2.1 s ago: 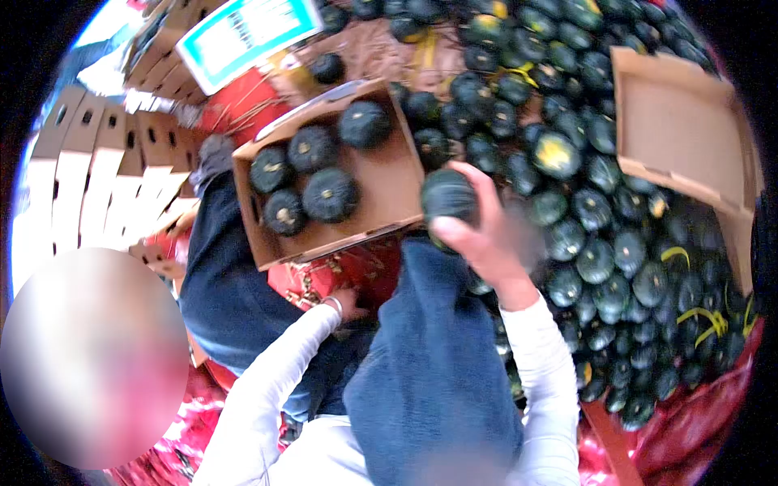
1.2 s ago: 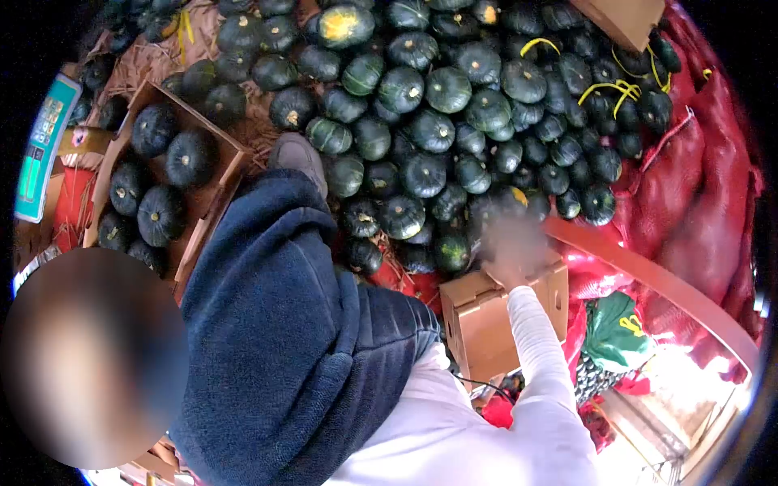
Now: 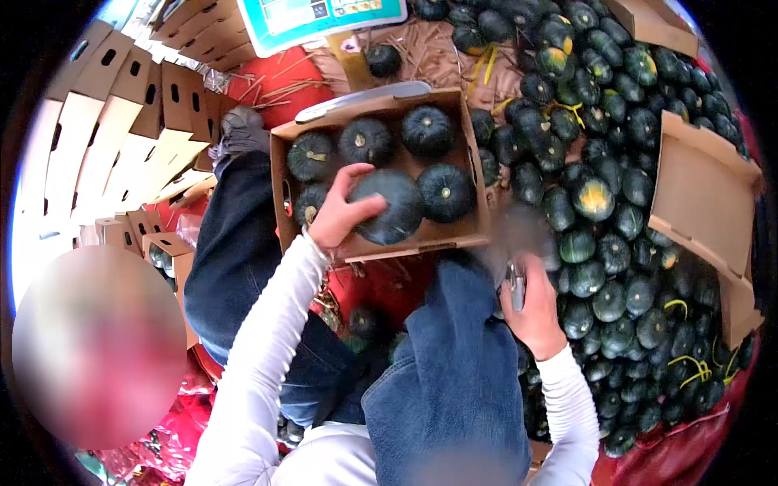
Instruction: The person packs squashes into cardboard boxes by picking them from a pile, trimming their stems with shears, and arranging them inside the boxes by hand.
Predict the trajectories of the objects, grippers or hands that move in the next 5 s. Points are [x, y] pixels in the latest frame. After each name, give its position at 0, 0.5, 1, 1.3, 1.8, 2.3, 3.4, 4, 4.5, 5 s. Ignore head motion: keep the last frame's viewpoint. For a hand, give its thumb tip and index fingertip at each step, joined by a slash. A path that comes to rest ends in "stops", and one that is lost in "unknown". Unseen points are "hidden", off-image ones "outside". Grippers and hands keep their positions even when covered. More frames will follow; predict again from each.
metal pruning shears: [517, 282] [531, 252] [571, 313] [542, 304] [373, 140] hidden [347, 174] [327, 161] [329, 171] [348, 175]
dark green squash: [385, 205] [484, 226] [476, 234] [387, 217] [358, 218] stops
left hand: [383, 199]/[375, 169] [490, 255]/[487, 174] [466, 235]/[463, 179] [390, 212]/[383, 183] [356, 156]/[341, 126] [362, 158]/[349, 125] [304, 168]/[303, 150] [306, 176]/[299, 146] [296, 151]/[308, 133] [290, 199]/[295, 193]
right hand: [511, 285]/[520, 250] [562, 272]/[552, 235] [552, 308]/[566, 289] [521, 317]/[538, 289] [408, 160]/[399, 141] [386, 184]/[391, 161] [372, 182]/[358, 159] [348, 160]/[338, 145] [342, 182]/[342, 162] [362, 201]/[362, 169]

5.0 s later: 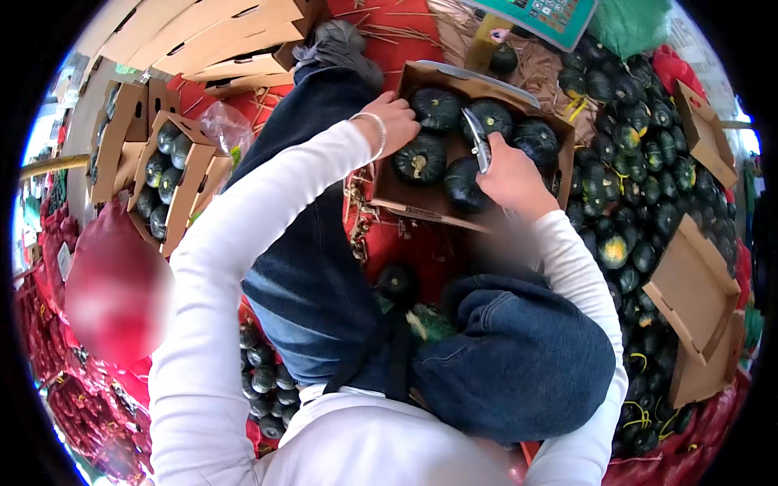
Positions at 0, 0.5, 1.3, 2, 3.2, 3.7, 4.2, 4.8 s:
open cardboard box: [472, 148] [472, 148] [472, 148] [472, 148] [510, 151] [351, 130] [278, 225] [444, 144]
metal pruning shears: [480, 146] [521, 178] [459, 176] [517, 183] [623, 265] [655, 216] [496, 310] [536, 221]
left hand: [400, 135]/[404, 133] [402, 131]/[397, 130] [423, 172]/[414, 152] [418, 220]/[416, 207] [383, 224]/[363, 177] [227, 299]/[235, 261] [176, 376]/[191, 331] [352, 191]/[358, 192]
right hand: [485, 174]/[494, 147] [519, 202]/[529, 179] [483, 188]/[480, 166] [513, 216]/[525, 198] [605, 284]/[610, 244] [606, 268]/[586, 165] [450, 358]/[458, 265] [533, 218]/[535, 200]

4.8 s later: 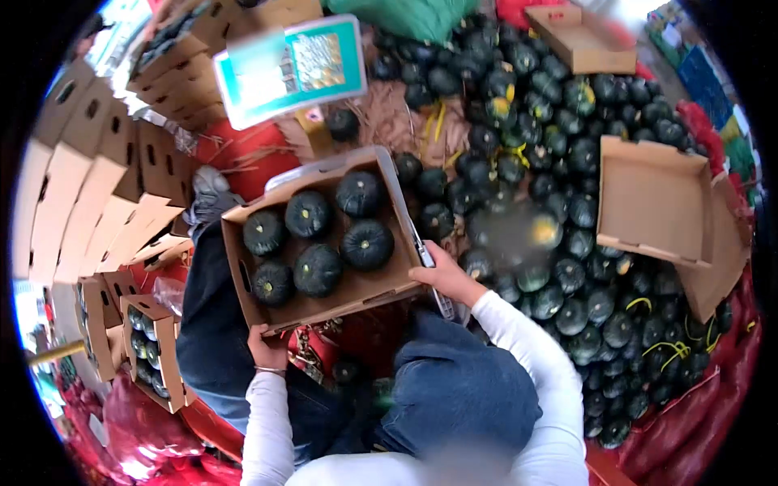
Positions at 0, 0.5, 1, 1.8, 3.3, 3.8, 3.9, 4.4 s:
open cardboard box: [322, 241] [335, 266] [335, 266] [335, 266] [381, 217] [387, 199] [386, 201] [273, 157]
metal pruning shears: [429, 265] [562, 320] stops
dark green squash: hidden [435, 179] [485, 154] hidden hidden hidden hidden hidden
left hand: [261, 324]/[267, 322] [420, 177]/[434, 154] [464, 163]/[464, 142] [438, 224]/[447, 195] [296, 154]/[314, 152] [302, 206]/[310, 203] [310, 248]/[308, 237] [209, 215]/[217, 217]
right hand: [411, 271]/[413, 249] [505, 232]/[525, 202] [554, 174]/[548, 171] [516, 208]/[515, 200] [465, 170]/[459, 168] [484, 191]/[480, 186] [474, 201]/[481, 193] [357, 131]/[351, 121]

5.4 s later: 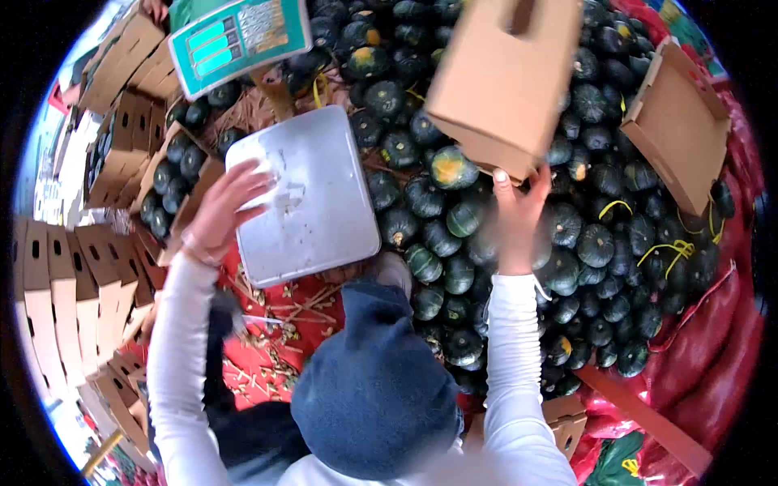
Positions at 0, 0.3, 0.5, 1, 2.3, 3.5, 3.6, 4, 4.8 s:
open cardboard box: [504, 79] [456, 60] [453, 62] [565, 136] [322, 196] [311, 205] stops
dark green squash: hidden hidden hidden hidden [301, 213] [253, 188] stops
dark green squash: hidden hidden hidden hidden [508, 200] [302, 172] stops
dark green squash: hidden hidden hidden hidden hidden hidden hidden [478, 126] [253, 234]
green squash with large yellow spot: [452, 168] [452, 168] [452, 168] [455, 202] hidden hidden hidden hidden hidden
dark green squash: hidden hidden hidden hidden hidden [477, 97] [484, 113] hidden hidden
left hand: [248, 173]/[259, 163] [405, 46]/[412, 48] [420, 27]/[426, 18] [404, 209]/[421, 196] [287, 182]/[330, 179] [220, 226]/[215, 204] [221, 235]/[216, 210] [265, 170]/[262, 142] [269, 233]/[254, 191]
right hand: [502, 172]/[538, 162] [483, 178]/[499, 169] [441, 184]/[479, 169] [439, 220]/[475, 182] [513, 180]/[515, 181] [472, 107]/[474, 81] [482, 103]/[486, 92] [483, 107]/[489, 101] [359, 177]/[370, 138]

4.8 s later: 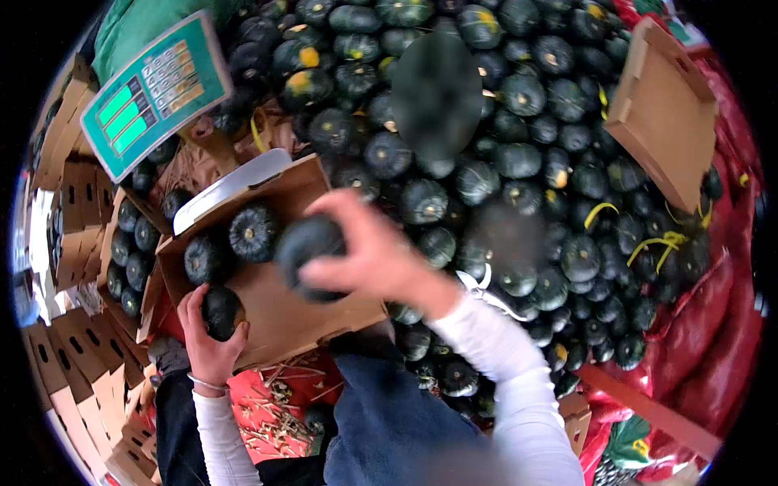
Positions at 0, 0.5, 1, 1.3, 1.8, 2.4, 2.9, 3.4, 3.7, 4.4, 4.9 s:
metal pruning shears: [480, 289] [480, 289] [480, 289] [480, 289] [480, 289] [480, 289] [475, 293] [491, 306] [368, 281] [349, 239] [327, 210]
dark green squash: [312, 256] [259, 306] stops
dark green squash with yellow patch: hidden hidden [453, 114] [334, 270] [314, 289] [306, 295] stops
dark green squash: hidden hidden hidden hidden [492, 33] [302, 214] [304, 210] [304, 210] [304, 210] [304, 210] [290, 220]
left hand: [235, 325]/[205, 286] [220, 307]/[190, 274] [295, 218]/[306, 184] [287, 235]/[336, 225] [318, 294]/[299, 258] [255, 326]/[226, 299] [249, 333]/[229, 312] [307, 290]/[300, 286] [298, 286]/[294, 283] [235, 259]/[237, 258] [282, 227]/[267, 208]
right hand: [312, 272]/[317, 211] [440, 119]/[459, 98] [472, 93]/[455, 99] [465, 42]/[488, 19] [516, 35]/[498, 31] [307, 200]/[305, 176] [457, 323]/[497, 289] [480, 327]/[490, 286] [393, 299]/[370, 275] [372, 280]/[353, 243] [325, 240]/[328, 220]

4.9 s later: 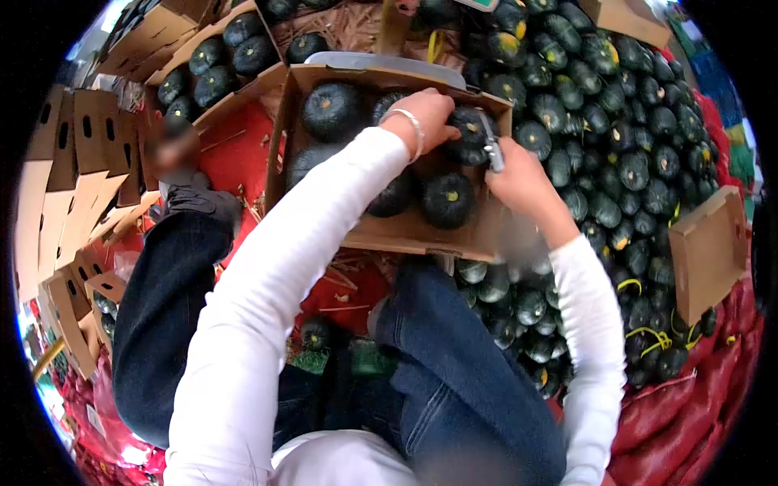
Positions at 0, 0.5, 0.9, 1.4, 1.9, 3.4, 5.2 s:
open cardboard box: [389, 162] [389, 162] [389, 162] [349, 151] [329, 155] [370, 158] [370, 158]
metal pruning shears: [492, 148] [384, 183] [494, 307] hidden hidden hidden hidden
dark green squash: [310, 168] [322, 173] [329, 191] stops
green squash: hidden hidden [528, 240] [537, 241] [633, 193] hidden hidden
left hand: [456, 134]/[446, 109] [316, 197]/[309, 152] [331, 349]/[338, 327] [246, 147]/[245, 141] [238, 157]/[234, 147] [470, 197]/[480, 167] [388, 220]/[396, 204]
right hand: [494, 169]/[502, 157] [404, 216]/[393, 184] [500, 332]/[528, 310] [520, 254]/[537, 225] [557, 209]/[553, 200] [511, 221]/[532, 200] [591, 230]/[618, 237]

